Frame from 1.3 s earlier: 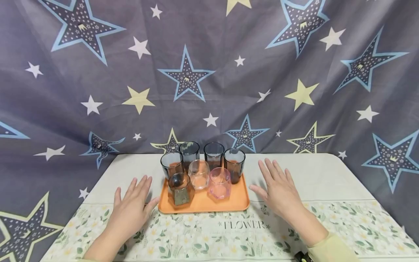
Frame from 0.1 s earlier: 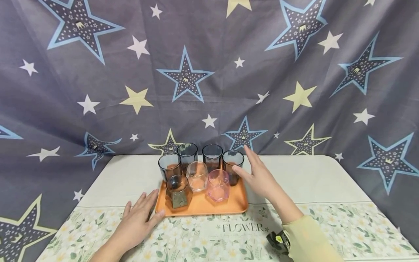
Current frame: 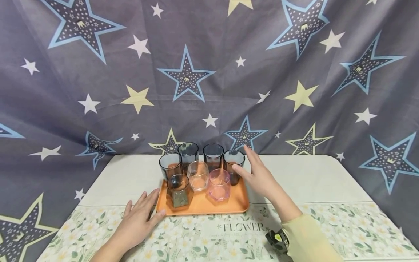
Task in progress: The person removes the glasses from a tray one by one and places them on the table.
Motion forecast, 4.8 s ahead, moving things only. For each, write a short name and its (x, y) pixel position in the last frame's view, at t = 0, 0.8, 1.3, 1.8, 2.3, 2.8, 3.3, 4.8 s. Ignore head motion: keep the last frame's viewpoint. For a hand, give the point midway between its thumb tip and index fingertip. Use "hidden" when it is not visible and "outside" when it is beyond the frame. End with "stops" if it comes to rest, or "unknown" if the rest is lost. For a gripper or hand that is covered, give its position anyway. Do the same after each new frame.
tall dark blue glass: (233, 167) (233, 167) (234, 166) (234, 166) (240, 161) (251, 159) (256, 160) (256, 160)
right hand: (235, 154) (231, 153) (230, 155) (228, 158) (236, 152) (247, 148) (253, 149) (253, 151)

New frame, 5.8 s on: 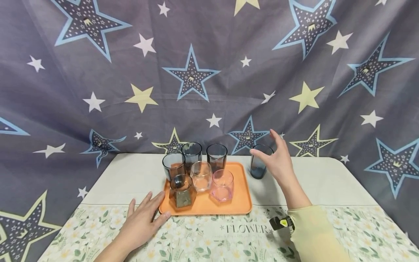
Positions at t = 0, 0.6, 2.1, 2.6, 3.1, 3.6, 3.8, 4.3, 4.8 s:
tall dark blue glass: (217, 158) (217, 158) (216, 158) (217, 157) (217, 157) (219, 155) (220, 152) (222, 148) (234, 146)
right hand: (257, 139) (229, 136) (212, 150) (211, 151) (211, 152) (213, 147) (214, 144) (216, 138) (228, 136)

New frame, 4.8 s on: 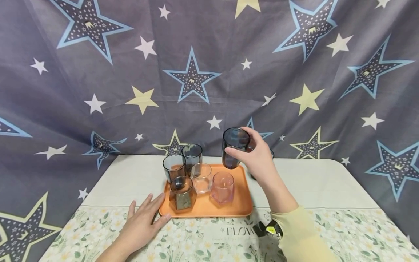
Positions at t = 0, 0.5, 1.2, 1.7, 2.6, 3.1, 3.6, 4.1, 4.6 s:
tall dark blue glass: (234, 148) (251, 154) (277, 152) (290, 151) (291, 156) (288, 160) (287, 162) stops
right hand: (229, 138) (246, 143) (273, 140) (284, 139) (285, 146) (282, 150) (282, 152) stops

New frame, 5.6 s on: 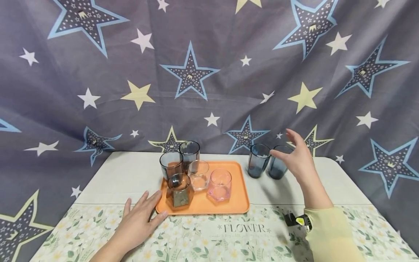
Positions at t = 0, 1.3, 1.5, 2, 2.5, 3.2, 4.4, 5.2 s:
tall dark blue glass: (190, 154) (190, 154) (190, 154) (190, 154) (190, 154) (190, 155) (194, 151) (206, 139)
right hand: (274, 139) (204, 136) (199, 137) (190, 141) (186, 146) (184, 148) (187, 147) (201, 132)

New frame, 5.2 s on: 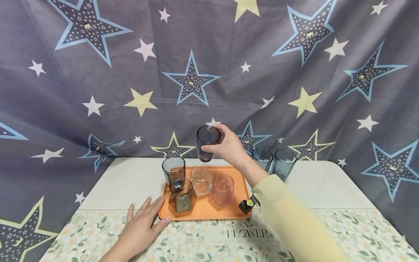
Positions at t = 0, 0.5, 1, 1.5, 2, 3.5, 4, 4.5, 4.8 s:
tall dark blue glass: (208, 143) (224, 141) (240, 147) (257, 155) (281, 160) (314, 163) (308, 166) (306, 168) (305, 168)
right hand: (203, 136) (219, 133) (236, 139) (253, 146) (277, 148) (313, 150) (306, 154) (304, 155) (303, 156)

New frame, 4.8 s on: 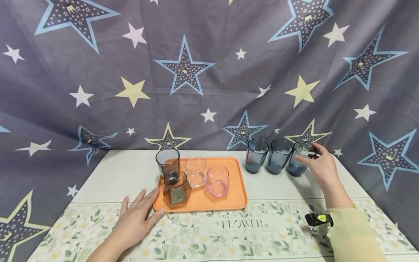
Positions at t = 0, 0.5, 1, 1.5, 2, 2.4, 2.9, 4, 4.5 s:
right hand: (299, 147) (299, 147) (298, 148) (299, 147) (300, 139) (285, 131) (247, 129) (173, 148) (164, 153)

